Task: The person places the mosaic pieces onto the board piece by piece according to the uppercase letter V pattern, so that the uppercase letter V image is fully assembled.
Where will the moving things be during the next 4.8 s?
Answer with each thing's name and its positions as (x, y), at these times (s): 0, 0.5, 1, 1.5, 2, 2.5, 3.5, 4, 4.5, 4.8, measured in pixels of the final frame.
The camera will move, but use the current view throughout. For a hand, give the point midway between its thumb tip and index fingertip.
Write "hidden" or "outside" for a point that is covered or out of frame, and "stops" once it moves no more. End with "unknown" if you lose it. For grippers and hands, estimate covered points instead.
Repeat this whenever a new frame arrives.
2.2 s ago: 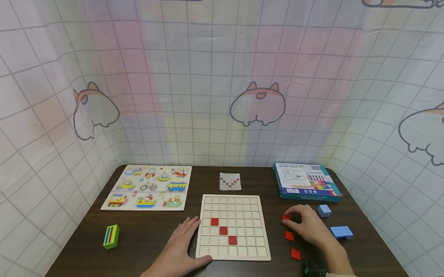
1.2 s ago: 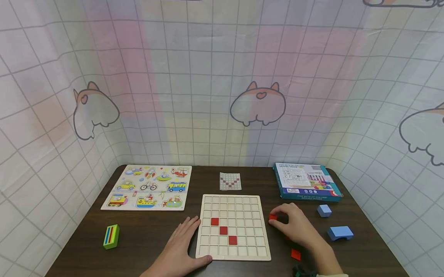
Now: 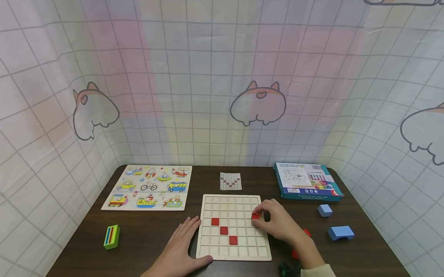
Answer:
red square mosaic tile: (255, 216) (249, 217) (243, 216) (235, 215) (226, 216) (221, 215) (207, 212) stops
right hand: (250, 214) (244, 216) (238, 215) (232, 214) (224, 215) (217, 214) (205, 211) stops

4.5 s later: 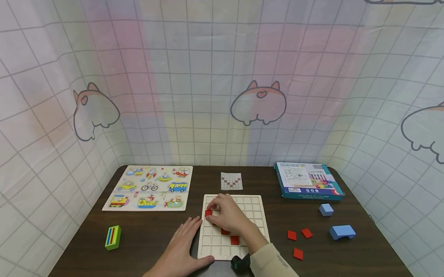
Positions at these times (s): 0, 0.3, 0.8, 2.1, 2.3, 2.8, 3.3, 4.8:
right hand: (207, 211) (208, 211) (216, 215) (240, 223) (247, 224) (262, 224) (274, 224) (284, 230)

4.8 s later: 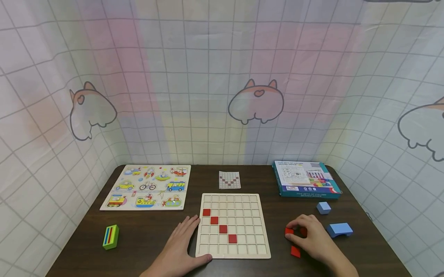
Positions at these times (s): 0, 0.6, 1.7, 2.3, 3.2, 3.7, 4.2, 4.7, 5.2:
red square mosaic tile: (289, 232) (287, 230) (269, 231) (258, 230) (244, 229) stops
right hand: (282, 228) (280, 226) (263, 227) (253, 227) (239, 227) (237, 226) (237, 226) (242, 225) (250, 227)

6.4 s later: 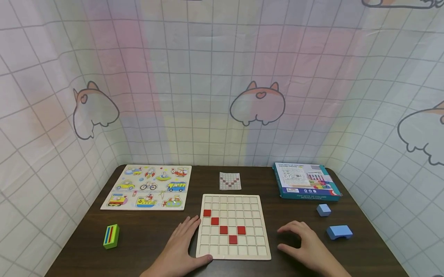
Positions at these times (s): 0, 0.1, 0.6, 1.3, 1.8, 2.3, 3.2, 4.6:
red square mosaic tile: hidden hidden hidden (295, 253) (291, 252) (284, 243) (269, 226) (248, 220)
right hand: (274, 234) (276, 235) (284, 239) (288, 248) (283, 249) (277, 238) (262, 223) (243, 217)

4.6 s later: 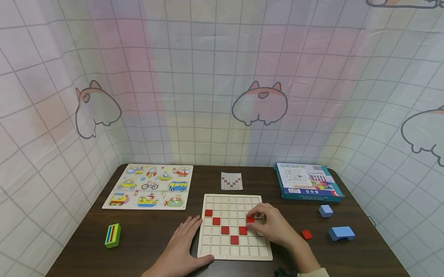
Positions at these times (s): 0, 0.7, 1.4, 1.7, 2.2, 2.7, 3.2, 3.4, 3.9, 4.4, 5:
right hand: (245, 218) (244, 218) (251, 218) (258, 221) (269, 223) (278, 223) (286, 225) (289, 226) (296, 228) (298, 230) (290, 227)

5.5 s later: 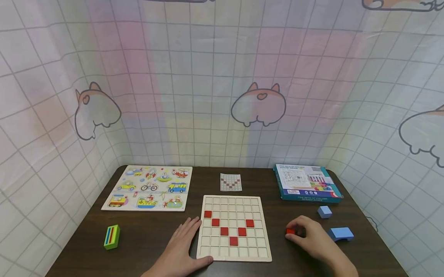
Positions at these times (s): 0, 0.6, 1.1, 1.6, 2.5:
red square mosaic tile: (291, 231) (280, 226) (271, 220) (261, 215) (257, 213)
right hand: (283, 228) (274, 223) (265, 217) (255, 213) (252, 211)

